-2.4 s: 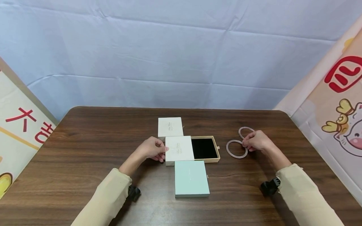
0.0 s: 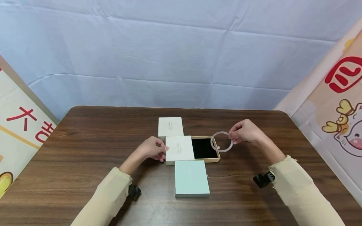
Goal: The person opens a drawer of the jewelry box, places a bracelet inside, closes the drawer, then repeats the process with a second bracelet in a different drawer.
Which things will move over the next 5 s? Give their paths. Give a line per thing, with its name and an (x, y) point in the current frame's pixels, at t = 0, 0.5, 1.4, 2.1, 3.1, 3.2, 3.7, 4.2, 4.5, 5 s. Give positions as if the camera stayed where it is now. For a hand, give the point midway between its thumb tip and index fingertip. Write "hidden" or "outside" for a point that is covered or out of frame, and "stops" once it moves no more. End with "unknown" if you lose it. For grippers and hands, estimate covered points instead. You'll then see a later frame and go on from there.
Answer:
pale translucent bangle bracelet: (222, 142) (215, 144) (210, 146) (206, 147) (202, 148) stops
right hand: (233, 136) (227, 138) (223, 138) (219, 140) (218, 140) (219, 139) (222, 139) (223, 141) (223, 143) (222, 146)

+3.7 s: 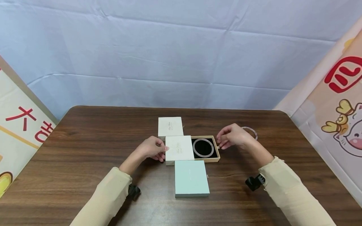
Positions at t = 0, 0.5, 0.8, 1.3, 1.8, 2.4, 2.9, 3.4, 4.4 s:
right hand: (222, 138) (223, 141) (223, 143) (222, 146) (221, 147) (220, 147) (219, 147) (217, 146) (215, 146)

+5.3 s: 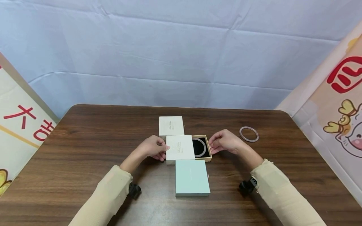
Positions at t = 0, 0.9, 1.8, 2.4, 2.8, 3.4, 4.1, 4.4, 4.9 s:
right hand: (214, 146) (214, 146) (211, 146) (209, 146) (208, 146) (207, 146) (205, 146) stops

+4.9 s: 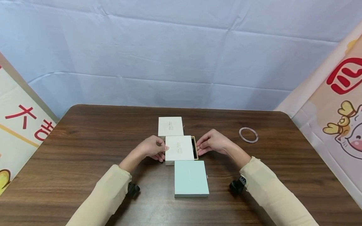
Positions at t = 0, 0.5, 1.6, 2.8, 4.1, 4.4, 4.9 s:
left hand: (171, 151) (171, 151) (171, 151) (161, 137) (163, 134) stops
right hand: (202, 147) (199, 147) (201, 144) (204, 140) (198, 129) (195, 126) (192, 126)

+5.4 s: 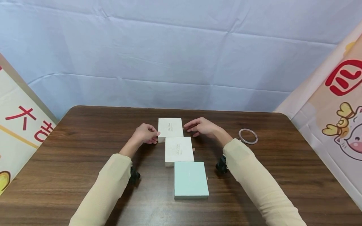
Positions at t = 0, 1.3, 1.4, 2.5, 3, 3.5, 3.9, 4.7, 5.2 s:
tan jewelry box drawer with black lining: hidden (184, 128) (185, 128) (189, 129) (191, 129) stops
right hand: (192, 128) (195, 129) (196, 129) (203, 129) (207, 129) (211, 128) (212, 129) (213, 129) (215, 124)

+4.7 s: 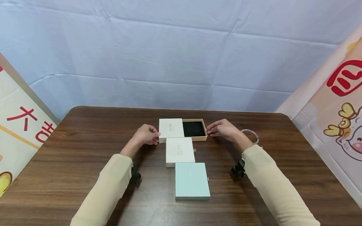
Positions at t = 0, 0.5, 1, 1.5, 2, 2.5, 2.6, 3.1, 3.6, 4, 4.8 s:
pale translucent bangle bracelet: (249, 137) (249, 137) (249, 137) (249, 137) (249, 137) (249, 137) (249, 137) (248, 138) (249, 139) (247, 140) (242, 135)
right hand: (213, 129) (216, 125) (234, 122) (251, 125) (259, 129) (260, 133) (260, 134) (259, 138) (259, 138) (257, 139) (254, 132)

